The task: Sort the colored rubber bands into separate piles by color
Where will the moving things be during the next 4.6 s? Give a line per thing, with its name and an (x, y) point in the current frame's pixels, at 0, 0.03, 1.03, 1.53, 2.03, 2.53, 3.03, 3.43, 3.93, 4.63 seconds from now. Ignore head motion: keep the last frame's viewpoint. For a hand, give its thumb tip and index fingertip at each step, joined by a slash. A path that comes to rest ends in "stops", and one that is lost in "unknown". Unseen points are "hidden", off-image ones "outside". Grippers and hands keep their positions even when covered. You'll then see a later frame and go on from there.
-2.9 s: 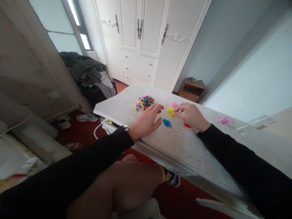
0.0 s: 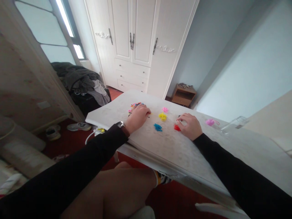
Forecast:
black rubber band: hidden hidden (174, 121) (181, 117) (181, 117) hidden hidden hidden hidden hidden
red rubber band: hidden hidden hidden hidden (164, 121) (164, 123) (167, 124) (175, 118) (176, 117) (178, 117)
left hand: (147, 114)/(150, 116) (148, 114)/(151, 117) (178, 119)/(175, 121) (165, 119)/(167, 120) (164, 121)/(164, 121) (166, 124)/(166, 122) (164, 127)/(169, 122) (159, 120)/(162, 121) (161, 118)/(163, 117) (164, 117)/(167, 115)
right hand: (178, 121)/(177, 123) (178, 121)/(177, 123) (171, 122)/(175, 124) (183, 117)/(182, 119) (183, 116)/(184, 117) (171, 124)/(171, 122) (170, 125)/(169, 127) (178, 119)/(177, 122) (179, 118)/(178, 121) (180, 118)/(180, 121)

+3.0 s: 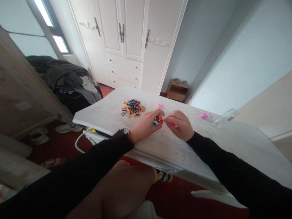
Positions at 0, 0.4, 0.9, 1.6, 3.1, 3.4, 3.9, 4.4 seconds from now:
red rubber band: (162, 120) (170, 113) (171, 112) (173, 112) hidden hidden hidden hidden
left hand: (160, 123)/(164, 118) (154, 116)/(156, 117) (156, 114)/(158, 114) (159, 113)/(162, 111) (152, 107)/(153, 109) (160, 118)/(162, 110) (157, 117)/(161, 112) (134, 108)/(138, 105)
right hand: (165, 121)/(164, 123) (173, 114)/(172, 117) (174, 113)/(173, 117) (175, 113)/(175, 116) (174, 120)/(170, 119) (168, 122)/(164, 119) (169, 121)/(165, 120) (171, 118)/(166, 120)

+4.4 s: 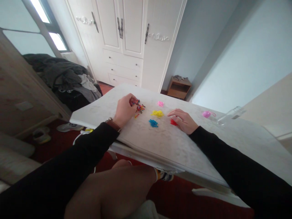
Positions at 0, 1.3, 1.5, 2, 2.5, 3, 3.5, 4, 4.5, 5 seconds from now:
black rubber band: hidden hidden hidden hidden hidden (136, 102) (149, 111) (153, 116) (154, 116) (181, 108)
left hand: (134, 107)/(137, 103) (136, 108)/(136, 105) (134, 106)/(135, 104) (133, 103)/(134, 101) (134, 105)/(134, 100) (135, 105)/(134, 100) (149, 111)/(145, 108) (155, 116)/(150, 114) stops
right hand: (172, 117)/(167, 118) (171, 117)/(167, 120) (171, 117)/(167, 120) (171, 118)/(167, 120) (171, 117)/(167, 121) (171, 118)/(167, 121) (164, 127)/(157, 122) (159, 132)/(150, 121) (160, 131)/(152, 120) (186, 105)/(182, 111)

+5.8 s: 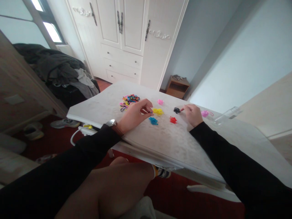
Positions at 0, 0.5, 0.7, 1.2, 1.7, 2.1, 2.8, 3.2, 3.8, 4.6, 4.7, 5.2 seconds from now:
black rubber band: hidden hidden hidden hidden hidden hidden hidden hidden (156, 116) (157, 117) (158, 115) (179, 103)
left hand: (154, 114)/(151, 110) (156, 115)/(151, 110) (156, 116)/(152, 110) (157, 116)/(152, 110) (158, 118)/(152, 114) (158, 119)/(153, 113) (158, 114)/(150, 110) (159, 115)/(152, 110) (159, 116)/(153, 111) (158, 116)/(153, 111) (157, 115)/(152, 112) (156, 108)/(153, 105)
right hand: (184, 106)/(181, 112) (164, 125)/(158, 122) (161, 129)/(153, 122) (160, 130)/(151, 119) (160, 128)/(152, 117) (161, 130)/(151, 120) (161, 129)/(154, 125) (161, 129)/(151, 121) (161, 129)/(152, 121) (162, 127)/(153, 121) (166, 122)/(158, 119) (184, 104)/(179, 105)

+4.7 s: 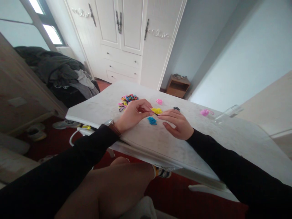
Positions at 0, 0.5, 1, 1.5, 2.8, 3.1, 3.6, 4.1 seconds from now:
black rubber band: (156, 115) (178, 102) (177, 104) (178, 107) hidden hidden hidden hidden
left hand: (156, 114)/(151, 111) (154, 107)/(152, 104) (149, 110)/(152, 109) (145, 110)/(148, 109) (139, 112)/(143, 109) (138, 109)/(142, 108) (137, 105)/(140, 105) (137, 108)/(140, 106)
right hand: (164, 122)/(156, 118) (183, 103)/(179, 104) (182, 104)/(178, 106) (181, 105)/(178, 108) stops

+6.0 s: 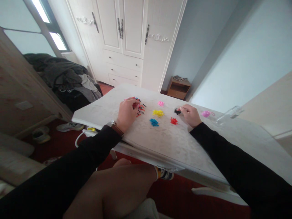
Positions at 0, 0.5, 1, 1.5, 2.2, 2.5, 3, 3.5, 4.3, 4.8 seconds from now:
red rubber band: hidden hidden (142, 105) (154, 114) (153, 114) (153, 114) (157, 117) (176, 118) stops
left hand: (137, 106)/(141, 104) (137, 105)/(141, 103) (142, 105)/(145, 105) (154, 115)/(155, 116) (153, 114)/(154, 115) (154, 115)/(155, 116) (155, 115)/(155, 116) (152, 114)/(153, 117) (154, 116)/(152, 115) (154, 118)/(152, 114)
right hand: (180, 108)/(177, 112) (180, 108)/(177, 112) (179, 108)/(177, 112) (162, 125)/(155, 119) (162, 128)/(155, 126) (163, 127)/(154, 123) (164, 126)/(156, 123) (180, 109)/(178, 119) (177, 111)/(177, 120) (178, 110)/(178, 120)

